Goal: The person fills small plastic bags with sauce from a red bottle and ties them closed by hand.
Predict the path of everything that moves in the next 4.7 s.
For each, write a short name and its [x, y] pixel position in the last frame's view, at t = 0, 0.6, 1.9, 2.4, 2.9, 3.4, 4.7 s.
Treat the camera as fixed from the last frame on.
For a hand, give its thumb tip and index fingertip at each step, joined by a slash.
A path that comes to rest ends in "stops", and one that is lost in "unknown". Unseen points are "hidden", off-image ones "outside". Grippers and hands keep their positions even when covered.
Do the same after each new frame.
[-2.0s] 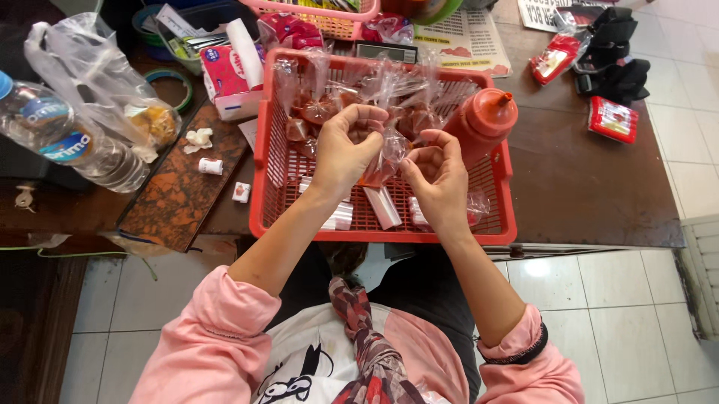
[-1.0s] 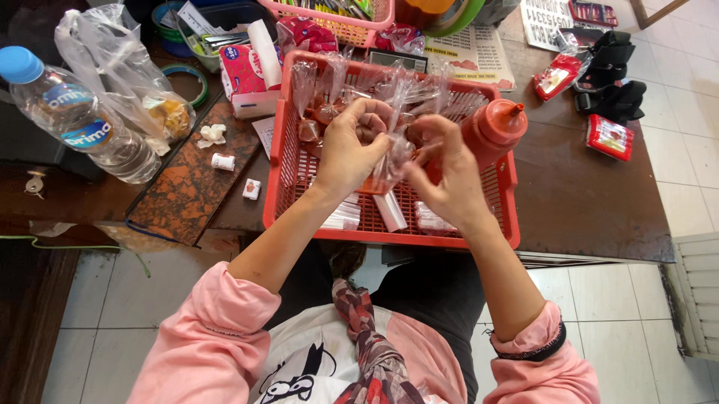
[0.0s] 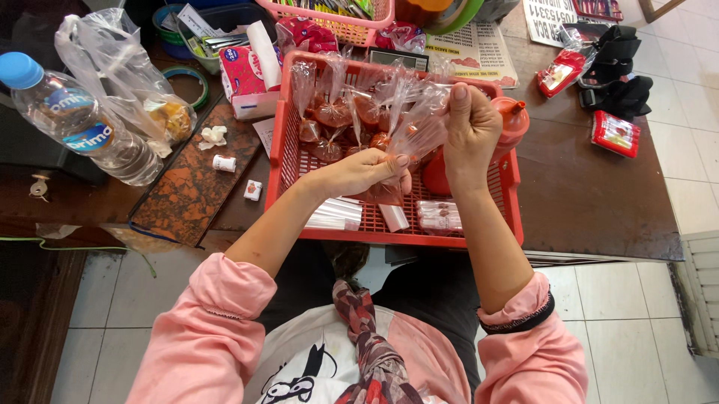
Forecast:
small clear plastic sauce bag: [399, 163] [387, 188] [384, 159] [383, 163] [379, 181] [375, 174] [388, 177]
left hand: [415, 151]/[380, 182] [403, 167]/[397, 184] [384, 144]/[394, 141] [389, 153]/[392, 147] [392, 159]/[394, 168] [373, 163]/[371, 157] [384, 177]/[384, 176]
right hand: [460, 81]/[442, 112] [362, 211]/[368, 147] [388, 159]/[386, 162] [392, 160]/[394, 158] [387, 169]/[388, 165] [380, 172]/[383, 190] [398, 161]/[404, 161]

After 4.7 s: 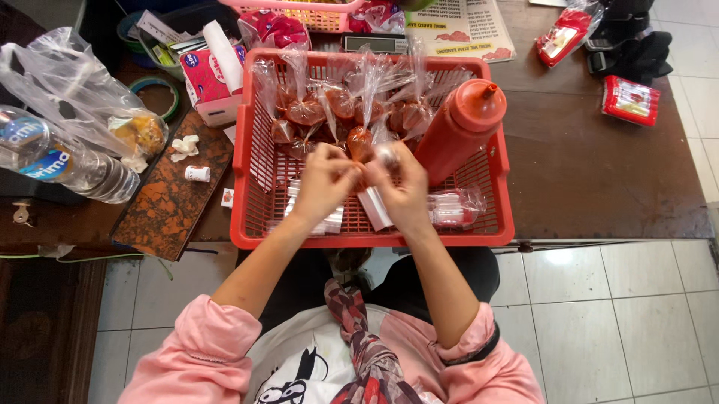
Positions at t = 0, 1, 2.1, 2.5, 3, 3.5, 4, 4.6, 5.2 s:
small clear plastic sauce bag: [364, 174] [385, 120] stops
small clear plastic sauce bag: hidden hidden [315, 158] [329, 150] [354, 142] [353, 136] [344, 119] [318, 150] [322, 162]
folded empty clear plastic bag: hidden [309, 191] [320, 178] [321, 186] [328, 178] [326, 170] [312, 157] [317, 164] [328, 180]
left hand: [360, 175]/[360, 174] [311, 137]/[320, 137] [336, 169]/[328, 138] [321, 185]/[321, 182] [323, 204]/[325, 189] [325, 165]/[323, 157] [293, 119]/[297, 117] [303, 127]/[299, 137] [306, 124]/[310, 140]
right hand: [362, 161]/[370, 161] [324, 156]/[318, 155] [318, 156]/[313, 153] [348, 108]/[337, 117] [420, 86]/[403, 94] [412, 88]/[396, 96] [425, 84]/[411, 92] [370, 95]/[374, 77] [317, 132]/[314, 115]

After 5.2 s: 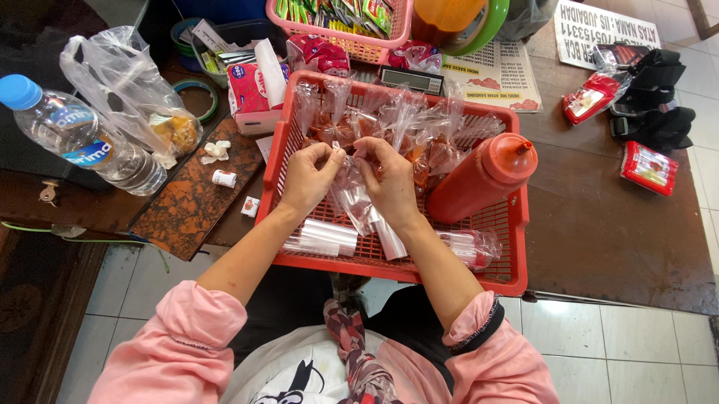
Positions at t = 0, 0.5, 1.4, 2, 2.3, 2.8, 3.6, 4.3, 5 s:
small clear plastic sauce bag: [352, 189] [352, 184] [347, 168] [354, 165] [349, 170] [351, 168] [359, 159] [345, 159] [353, 170]
folded empty clear plastic bag: [355, 208] [346, 204] [352, 196] [349, 194] [350, 197] [357, 195] [345, 199] stops
left hand: [342, 150]/[343, 166] [355, 158]/[349, 151] [360, 174]/[334, 159] [342, 159]/[341, 162] [345, 172]/[341, 154] [329, 167]/[329, 161] [351, 180]/[346, 147] [337, 159]/[327, 134] [344, 173]/[343, 149]
right hand: [353, 161]/[354, 145] [375, 150]/[370, 141] [356, 161]/[372, 167] [366, 147]/[370, 174] [354, 174]/[355, 164] [367, 170]/[369, 160] [368, 168]/[375, 146] [361, 158]/[364, 136] [371, 168]/[371, 152]

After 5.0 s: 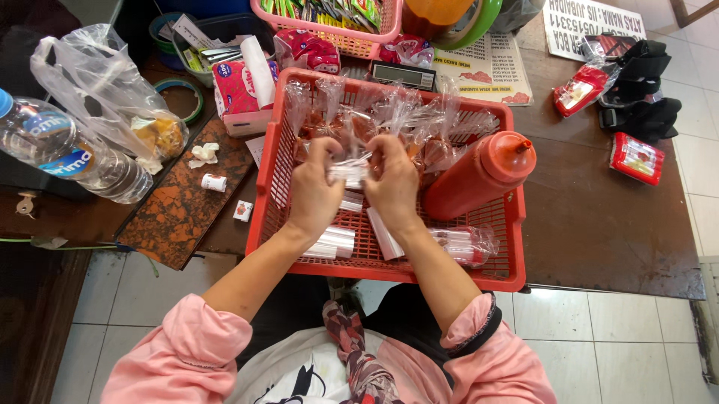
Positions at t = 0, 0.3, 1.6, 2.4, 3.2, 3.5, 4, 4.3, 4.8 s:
small clear plastic sauce bag: [349, 171] [343, 162] [339, 167] [354, 155] [356, 186] [388, 208] [348, 190] [324, 192] [329, 195]
red squeeze bottle: [480, 176] [480, 176] [480, 176] [480, 176] [480, 176] [480, 176] [475, 171] [410, 185] [426, 162]
left hand: [341, 174]/[339, 150] [310, 155]/[318, 130] [314, 151]/[305, 121] [351, 157]/[328, 128] [353, 165]/[357, 160] [379, 192]/[382, 188] [337, 179]/[336, 179] [311, 179]/[312, 181] [307, 182]/[309, 182]
right hand: [368, 167]/[368, 152] [359, 161]/[371, 139] [354, 174]/[359, 158] [352, 159]/[350, 157] [350, 194]/[358, 184] [391, 214]/[395, 207] [440, 188]/[503, 158] [396, 216]/[388, 164] [393, 185]/[373, 154]

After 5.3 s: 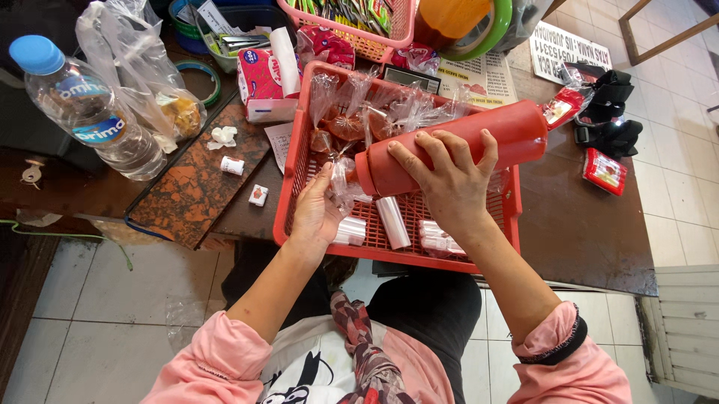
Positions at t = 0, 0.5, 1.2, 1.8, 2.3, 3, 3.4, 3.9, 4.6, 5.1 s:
small clear plastic sauce bag: [344, 185] [342, 184] [343, 187] [345, 191] [366, 186] [374, 180] [378, 185] [395, 202] [397, 217] [428, 190]
red squeeze bottle: [447, 150] [449, 145] [449, 141] [439, 166] [491, 168] [511, 172] stops
left hand: [330, 163]/[331, 170] [331, 161]/[333, 170] [334, 161]/[334, 171] [336, 162]/[339, 171] [338, 177]/[354, 173] [366, 178]/[361, 162] [382, 190]/[368, 167] [408, 214]/[396, 187] [391, 193]/[409, 173] [407, 186]/[435, 169]
right hand: [419, 162]/[393, 145] [425, 154]/[396, 142] [418, 161]/[394, 146] [423, 186]/[413, 142] [465, 181]/[520, 150] [461, 212]/[465, 199] [391, 203]/[382, 196] [418, 194]/[411, 183] [399, 215]/[402, 202] [455, 191]/[436, 170]

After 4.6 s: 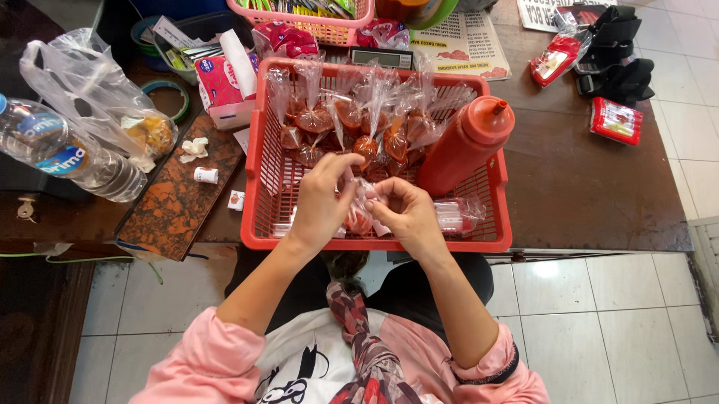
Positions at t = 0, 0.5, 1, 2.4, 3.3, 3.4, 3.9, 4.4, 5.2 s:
small clear plastic sauce bag: [362, 208] [384, 176] [379, 181] [364, 208] [362, 168] [351, 158] [360, 155] [356, 167] [367, 173]
left hand: [353, 183]/[365, 160] [362, 174]/[386, 152] [397, 217]/[412, 180] [361, 203]/[375, 214] [358, 166]/[353, 162] [351, 142]/[360, 140] [366, 151]/[365, 143] [357, 150]/[359, 153] [368, 166]/[372, 164]
right hand: [364, 205]/[366, 191] [412, 172]/[387, 154] [372, 150]/[374, 158] [352, 223]/[351, 166] [365, 148]/[374, 178] [356, 140]/[349, 166] [364, 152]/[365, 152] [346, 169]/[354, 149] [379, 153]/[374, 181]

